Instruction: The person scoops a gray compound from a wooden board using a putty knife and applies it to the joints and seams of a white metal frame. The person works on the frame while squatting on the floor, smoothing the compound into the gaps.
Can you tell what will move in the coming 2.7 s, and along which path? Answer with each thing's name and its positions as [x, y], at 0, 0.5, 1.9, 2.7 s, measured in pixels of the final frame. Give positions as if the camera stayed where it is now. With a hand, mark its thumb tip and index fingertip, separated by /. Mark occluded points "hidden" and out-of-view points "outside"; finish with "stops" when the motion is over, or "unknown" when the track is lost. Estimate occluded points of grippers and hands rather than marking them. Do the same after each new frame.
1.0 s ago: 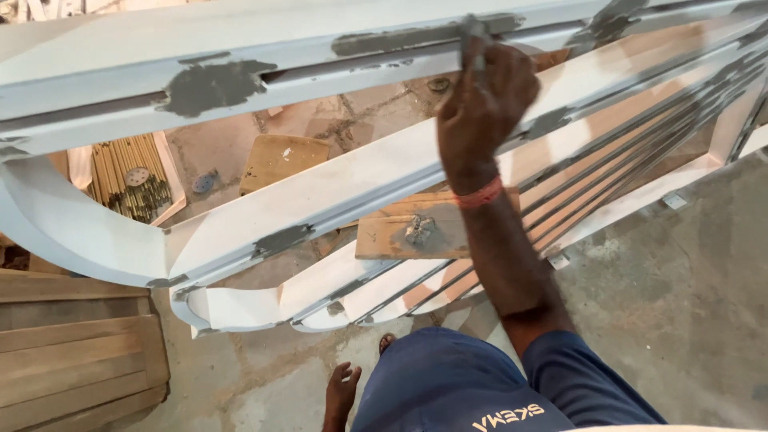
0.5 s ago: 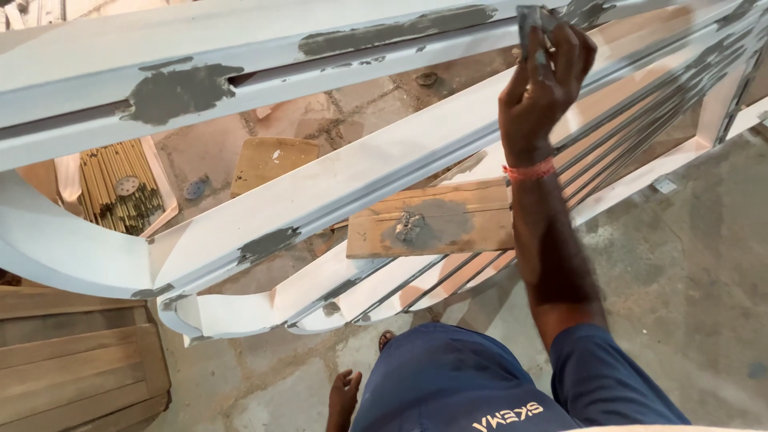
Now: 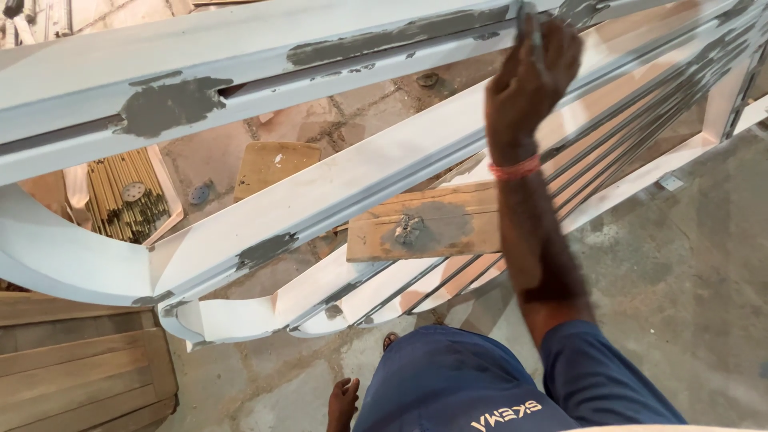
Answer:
small metal putty knife: [528, 24] [548, 42] [579, 22] [573, 20]
right hand: [515, 36]/[519, 11] [544, 58]/[540, 39] [574, 28]/[574, 8] [571, 30]/[573, 14]

